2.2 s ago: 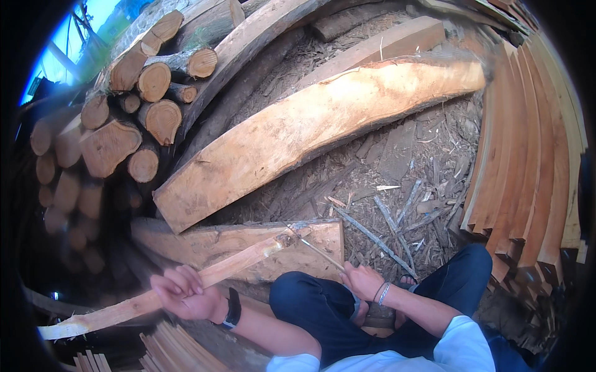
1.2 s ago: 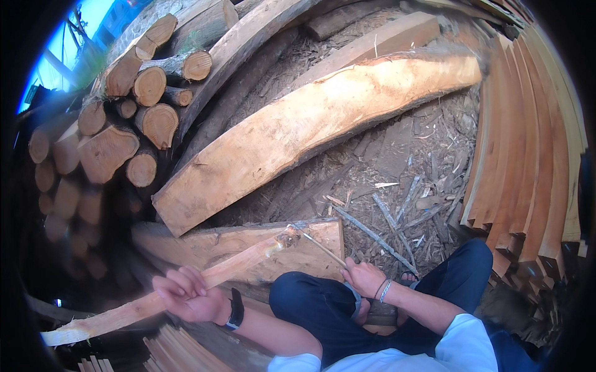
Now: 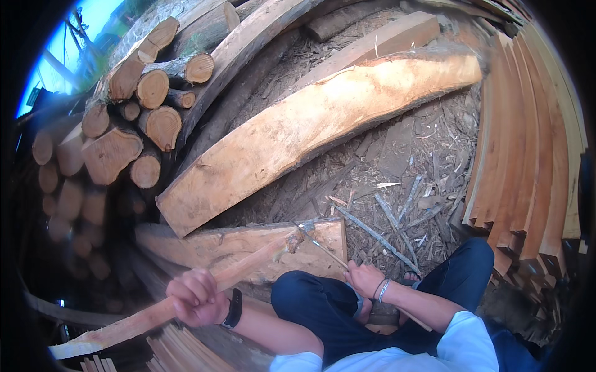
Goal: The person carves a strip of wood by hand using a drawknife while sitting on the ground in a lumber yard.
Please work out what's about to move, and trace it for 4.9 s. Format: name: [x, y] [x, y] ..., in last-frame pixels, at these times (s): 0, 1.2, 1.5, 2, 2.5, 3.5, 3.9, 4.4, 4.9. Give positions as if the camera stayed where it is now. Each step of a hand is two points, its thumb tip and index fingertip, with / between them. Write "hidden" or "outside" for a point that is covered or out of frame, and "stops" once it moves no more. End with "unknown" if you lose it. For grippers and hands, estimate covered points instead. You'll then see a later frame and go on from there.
long thin wooden strip: [222, 280] [223, 278] [224, 276] [225, 276] [223, 275] [217, 272] [213, 274] stops
long wooden-handled knife: [333, 257] [336, 233] [344, 250] [334, 255] [332, 258] [332, 258] [330, 261] [334, 253] [332, 260]
left hand: [172, 302]/[193, 302] [177, 295]/[196, 298] [177, 296]/[196, 298] [177, 295]/[196, 297] [175, 291]/[192, 294] [160, 283]/[183, 287] [156, 284]/[178, 289] stops
right hand: [347, 272]/[355, 269] [350, 253]/[357, 252] [355, 265]/[359, 261] [348, 271]/[354, 265] [347, 275]/[352, 270] [353, 277]/[352, 269] [349, 278]/[350, 270] [354, 273]/[355, 267] [352, 280]/[351, 274]

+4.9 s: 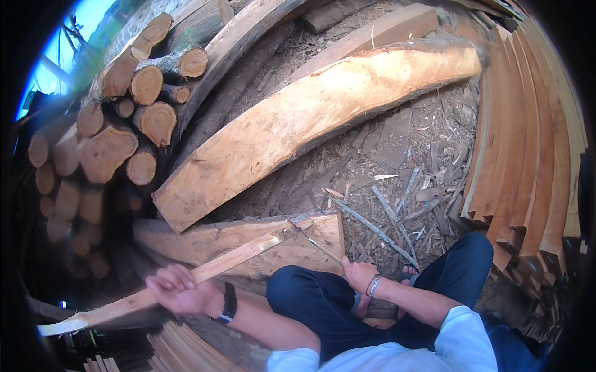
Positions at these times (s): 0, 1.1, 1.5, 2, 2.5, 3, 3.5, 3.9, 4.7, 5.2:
long thin wooden strip: [203, 272] [206, 274] [211, 273] [215, 277] [221, 277] [222, 276] stops
left hand: [146, 284]/[168, 287] [150, 284]/[171, 289] [159, 290]/[178, 294] [168, 297]/[183, 299] [176, 298]/[191, 300] [178, 298]/[192, 300] [177, 297]/[191, 299] [177, 296]/[191, 298] [177, 296]/[193, 298] [173, 290]/[190, 294]
right hand: [349, 274]/[348, 269] [348, 278]/[347, 269] [349, 271]/[350, 263] [348, 271]/[348, 264] [349, 267]/[349, 262] [352, 265]/[351, 259] [353, 261]/[352, 255] [354, 264]/[355, 259] stops

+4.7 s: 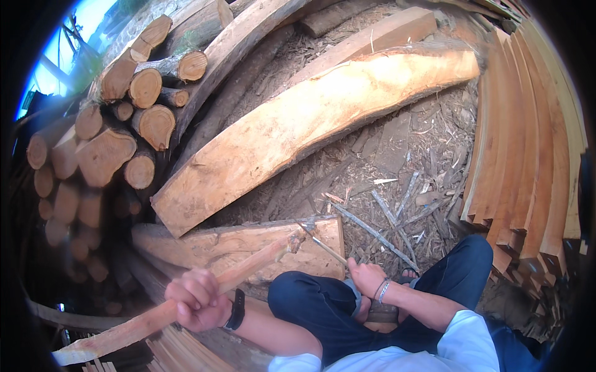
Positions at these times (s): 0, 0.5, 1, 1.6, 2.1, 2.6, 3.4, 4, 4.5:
long thin wooden strip: [224, 280] [224, 279] [223, 280] [222, 279] [218, 278] [203, 280] [199, 282] [202, 280] [207, 276]
left hand: [178, 303]/[194, 305] [174, 298]/[191, 301] [173, 298]/[190, 302] [170, 298]/[188, 301] [165, 292]/[185, 297] [146, 289]/[166, 293] [145, 288]/[165, 293] [146, 288]/[166, 293] [148, 285]/[170, 291]
right hand: [356, 273]/[356, 265] [356, 274]/[355, 265] [355, 275]/[354, 268] [352, 274]/[354, 269] [346, 263]/[351, 269] [346, 267]/[352, 265] [355, 270]/[357, 264] stops

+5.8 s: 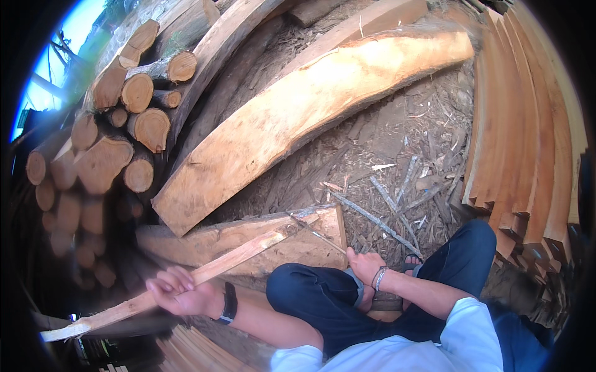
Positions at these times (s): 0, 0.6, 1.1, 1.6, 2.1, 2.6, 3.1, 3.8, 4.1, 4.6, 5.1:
long wooden-handled knife: [334, 246] [336, 247] [338, 244] [329, 249] [348, 242] [328, 252] [334, 247] [326, 252] [325, 250] [333, 248] [337, 247]

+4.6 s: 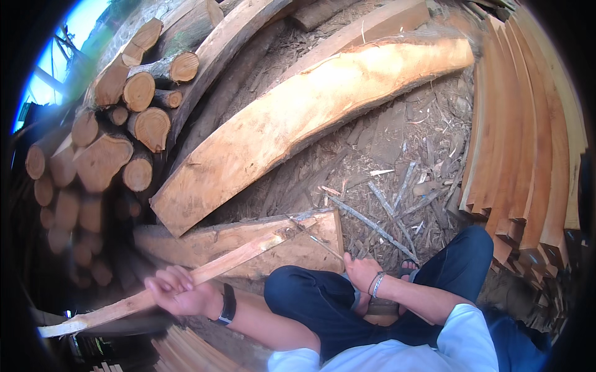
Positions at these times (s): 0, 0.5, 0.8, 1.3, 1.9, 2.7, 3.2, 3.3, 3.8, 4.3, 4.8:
long wooden-handled knife: [332, 250] [335, 249] [336, 249] [326, 251] [344, 245] [326, 244] [341, 246] [338, 247] [333, 247] [328, 244] [346, 244]
left hand: [147, 281]/[168, 288] [145, 282]/[167, 288] [146, 282]/[167, 288] [145, 283]/[165, 289] [146, 282]/[168, 289] [146, 285]/[168, 291] [149, 290]/[167, 295] [150, 293]/[168, 299] [156, 297]/[171, 301] stops

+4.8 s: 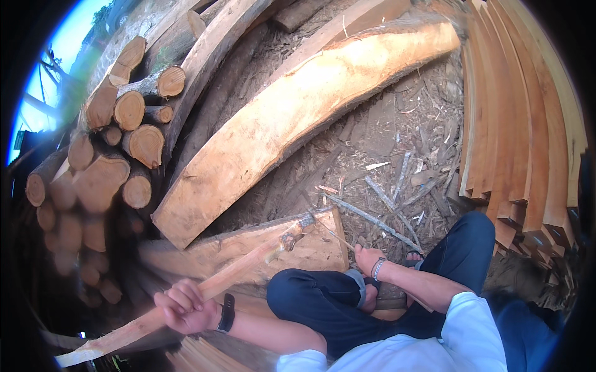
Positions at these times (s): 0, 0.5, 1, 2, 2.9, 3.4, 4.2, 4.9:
long wooden-handled knife: [346, 243] [331, 244] [330, 243] [333, 247] [327, 245] stops
right hand: [359, 259]/[359, 253] [352, 260]/[352, 252] [352, 259]/[351, 253] [352, 261]/[351, 255] stops

